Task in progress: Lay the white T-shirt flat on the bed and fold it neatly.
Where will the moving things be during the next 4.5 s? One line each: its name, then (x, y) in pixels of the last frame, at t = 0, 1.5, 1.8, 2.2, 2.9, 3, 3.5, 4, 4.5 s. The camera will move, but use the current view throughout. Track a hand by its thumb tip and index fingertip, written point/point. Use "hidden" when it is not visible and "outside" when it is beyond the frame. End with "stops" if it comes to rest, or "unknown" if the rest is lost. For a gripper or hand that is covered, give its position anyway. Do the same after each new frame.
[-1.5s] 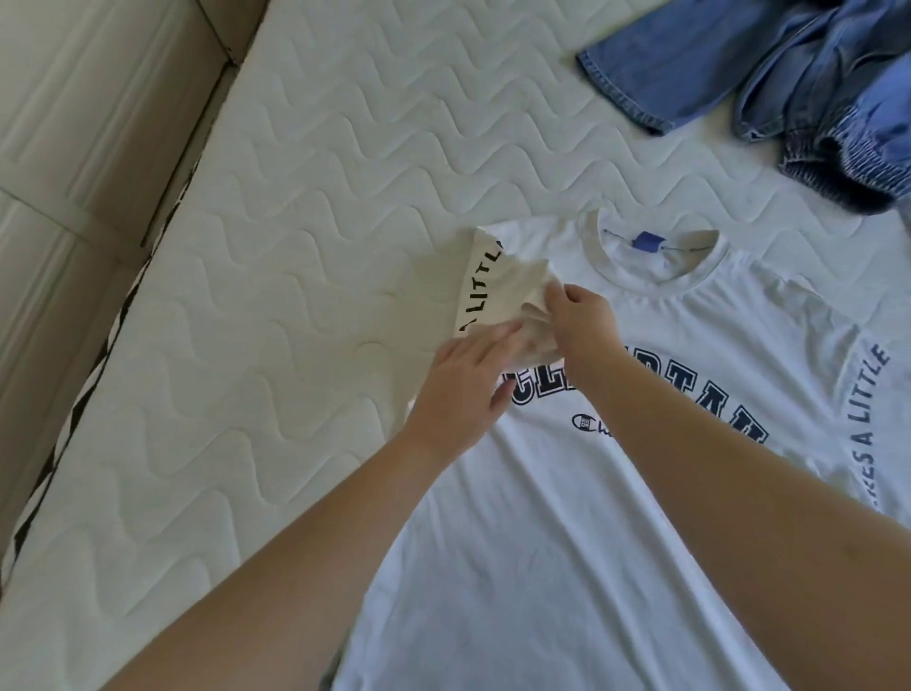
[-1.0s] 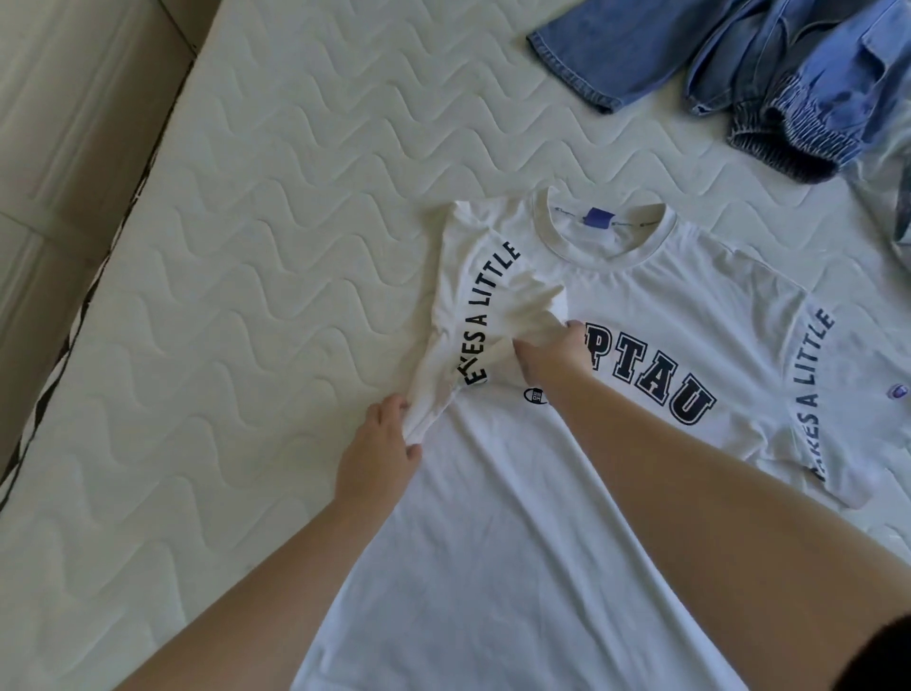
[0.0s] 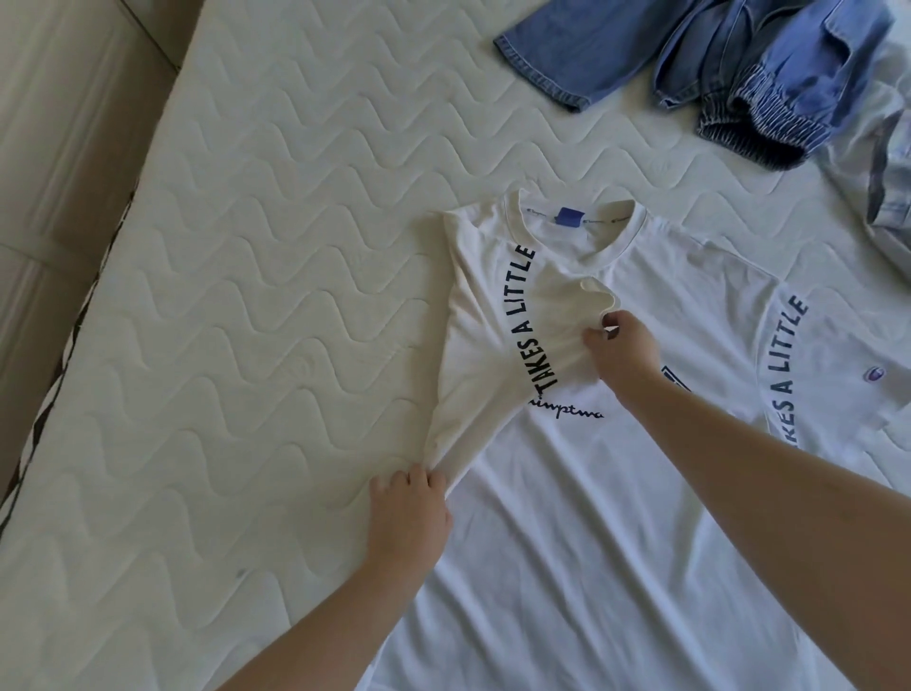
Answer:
white printed T-shirt: (598, 449) (619, 498) (621, 508) (635, 552) (627, 527) (624, 518) (618, 508) (611, 480) (612, 464)
left hand: (428, 533)/(424, 516) outside outside/(416, 645) outside/(399, 652) outside outside outside (479, 493)/(486, 466) (510, 444)/(512, 374)
right hand: (590, 328)/(594, 324) (453, 661)/(445, 679) (441, 669)/(442, 654) outside outside outside (518, 609)/(530, 623) (571, 445)/(595, 427) (591, 371)/(592, 376)

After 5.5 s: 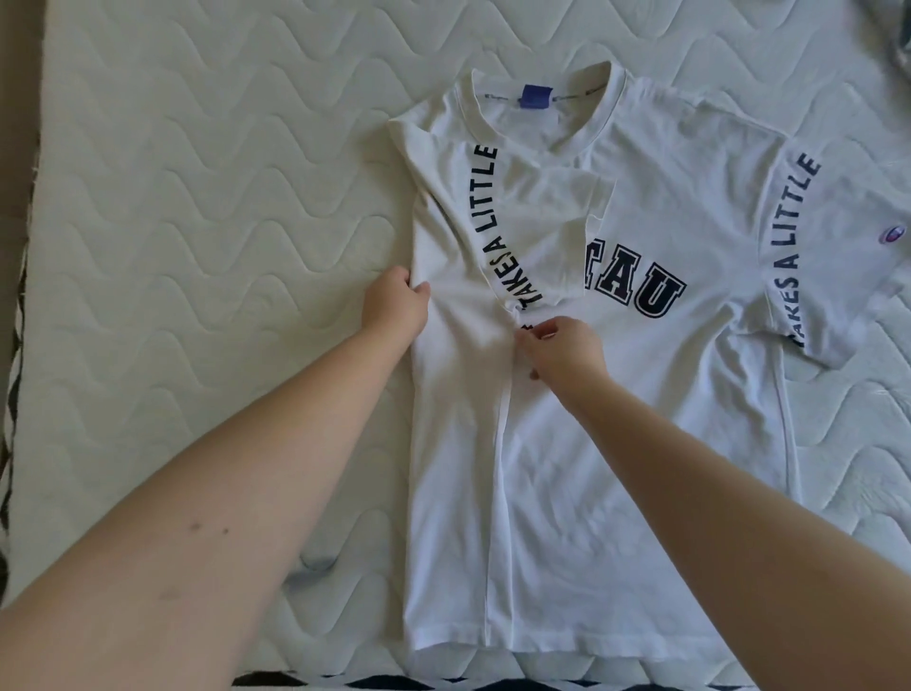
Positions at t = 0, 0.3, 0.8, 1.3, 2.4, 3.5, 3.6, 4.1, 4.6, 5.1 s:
white printed T-shirt: (605, 363) (604, 366) (607, 365) (608, 367) (601, 382) (602, 390) (602, 390) (591, 358) (583, 347) (591, 344)
left hand: (422, 283)/(409, 299) (437, 293)/(422, 322) (441, 388)/(428, 398) (446, 407)/(431, 405) (415, 634)/(410, 623) (423, 440)/(416, 416) (419, 411)/(415, 384) (411, 263)/(409, 221) (404, 146)/(409, 133) (468, 134)/(480, 123)
right hand: (524, 329)/(530, 348) (498, 364)/(513, 379) (478, 439)/(489, 457) (487, 446)/(511, 438) (486, 623)/(501, 642) (508, 433)/(520, 406) (512, 406)/(523, 376) (583, 236)/(616, 224) (580, 214)/(595, 221) (595, 244)/(600, 249)

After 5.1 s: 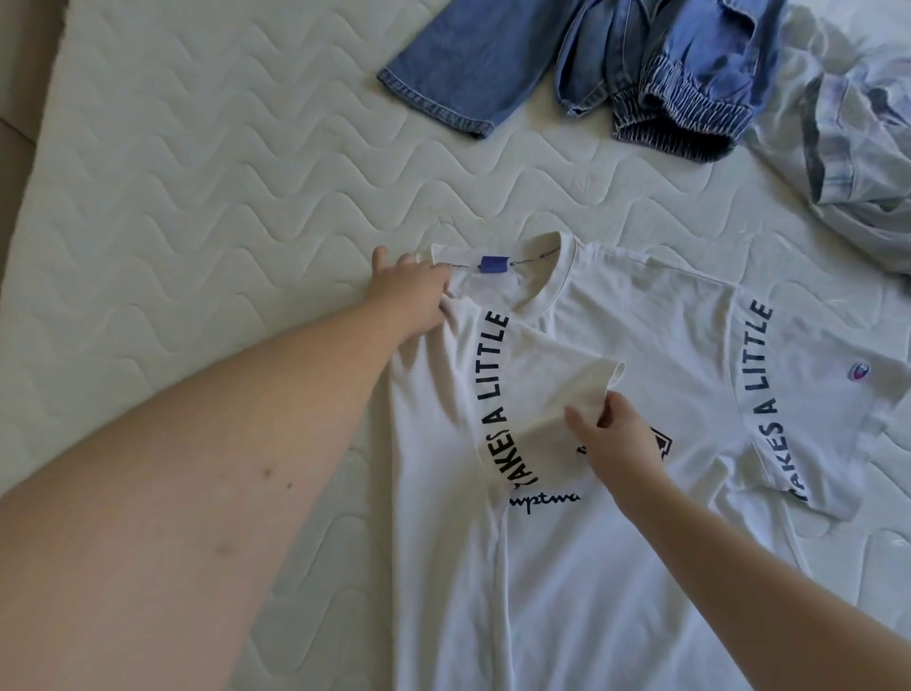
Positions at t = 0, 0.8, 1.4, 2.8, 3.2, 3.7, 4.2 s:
white printed T-shirt: (584, 513) (584, 519) (583, 518) (586, 526) (586, 524) (590, 533) (598, 566)
left hand: (431, 303)/(442, 289) (422, 294)/(393, 262) (365, 273)/(368, 267) (396, 295)/(397, 279) (381, 283)/(377, 275) (392, 373)/(368, 315) (413, 614)/(395, 629)
right hand: (571, 406)/(577, 408) (551, 429)/(558, 417) (536, 428)/(546, 441) (531, 450)/(544, 471) (535, 455)/(545, 475) (529, 495)/(527, 508) outside

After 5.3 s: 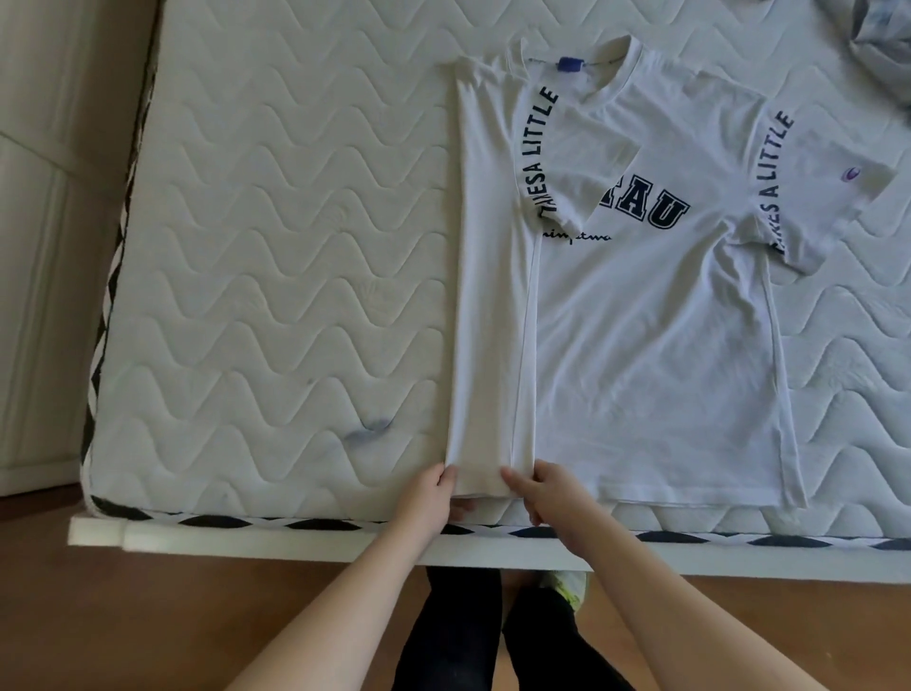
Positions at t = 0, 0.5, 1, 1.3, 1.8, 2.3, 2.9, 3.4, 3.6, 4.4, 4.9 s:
white printed T-shirt: (619, 274) (627, 281) (628, 280) (632, 280) (650, 286) (643, 284) (638, 271) (594, 271) (596, 268) (584, 275) (600, 266)
left hand: (451, 463)/(466, 473) (459, 430)/(447, 439) (465, 453)/(443, 477) (464, 472)/(438, 473) (585, 450)/(577, 439) (730, 411)/(733, 387) (751, 376)/(719, 360) (640, 388)/(628, 374) (637, 388)/(621, 371) (709, 247)/(712, 203) (710, 198)/(695, 219)
right hand: (502, 467)/(505, 480) (526, 454)/(525, 457) (522, 470)/(536, 497) (531, 489)/(545, 509) (704, 466)/(704, 458) (775, 476)/(794, 461) (710, 458)/(704, 429) (619, 474)/(624, 449) (648, 447)/(640, 447) (774, 258)/(772, 264) (807, 195)/(804, 172)

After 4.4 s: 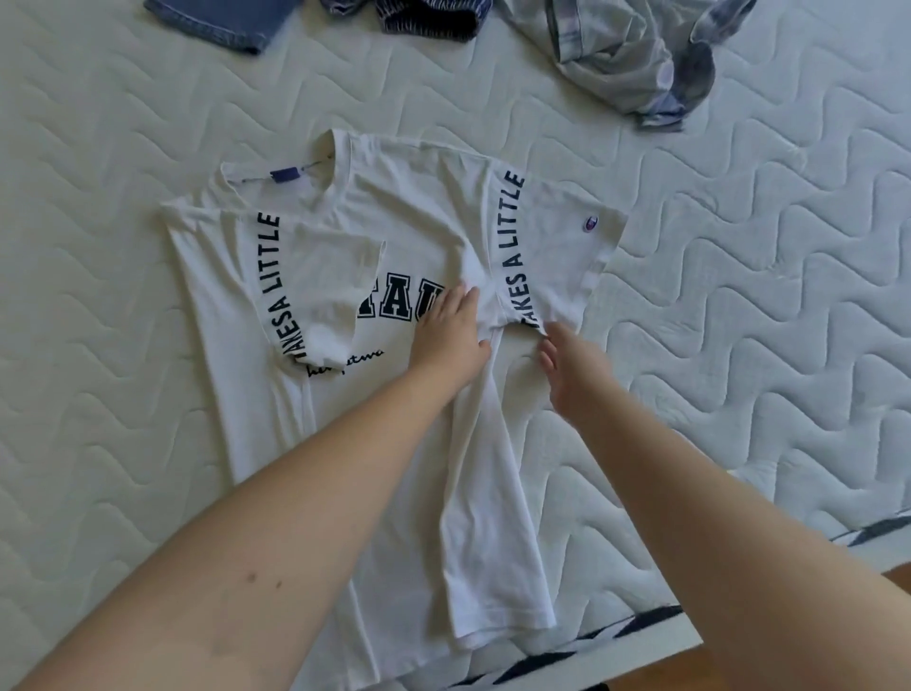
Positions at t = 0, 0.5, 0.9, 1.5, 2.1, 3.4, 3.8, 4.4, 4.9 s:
left hand: (479, 334)/(469, 285) (463, 282)/(463, 303) (424, 154)/(390, 156) (308, 227)/(297, 199) (333, 279)/(320, 236) (423, 166)/(398, 154) (426, 131)/(403, 146) (395, 164)/(379, 152) (410, 331)/(388, 335)
right hand: (543, 327)/(543, 334) (539, 266)/(530, 240) (397, 277)/(370, 242) (347, 310)/(325, 295) (360, 362)/(333, 347) (449, 289)/(452, 273) (447, 287)/(459, 305) (464, 339)/(480, 350) (466, 400)/(455, 375)

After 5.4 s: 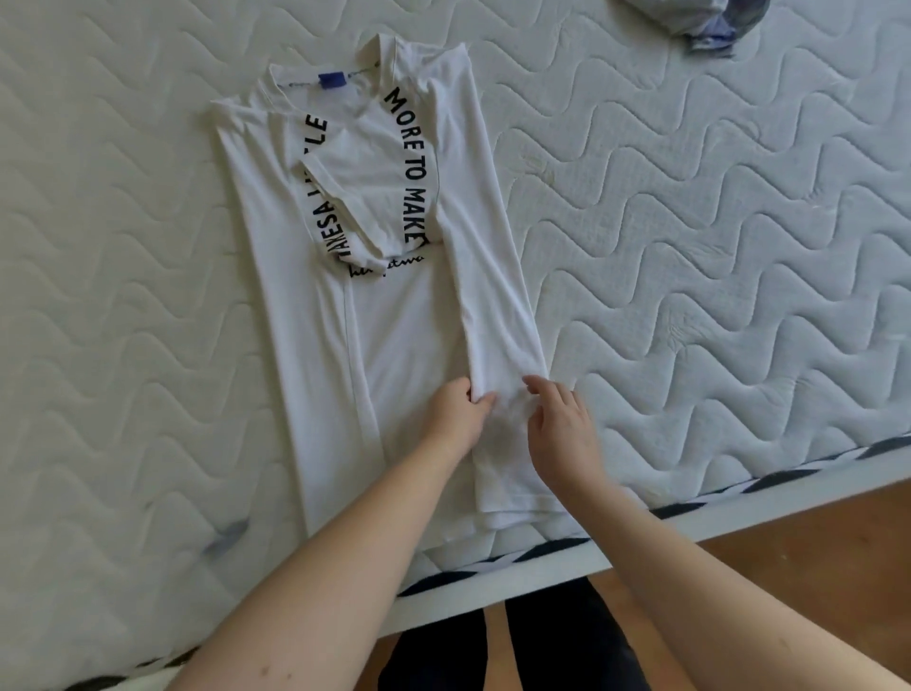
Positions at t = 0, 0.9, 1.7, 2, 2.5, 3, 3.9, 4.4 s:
white printed T-shirt: (396, 292) (400, 314) (397, 312) (397, 312) (397, 312) (397, 312) (395, 314) (407, 368)
left hand: (492, 393)/(481, 404) (509, 497)/(514, 502) (514, 448)/(512, 402) (509, 484)/(496, 434) (398, 541)/(374, 487) (370, 560)/(372, 516) (372, 559)/(390, 539) (367, 653)/(398, 614)
right hand: (545, 410)/(530, 376) (589, 499)/(581, 480) (566, 448)/(562, 401) (563, 474)/(569, 426) (466, 517)/(475, 461) (524, 533)/(512, 479) (546, 522)/(512, 501) (575, 569)/(531, 550)

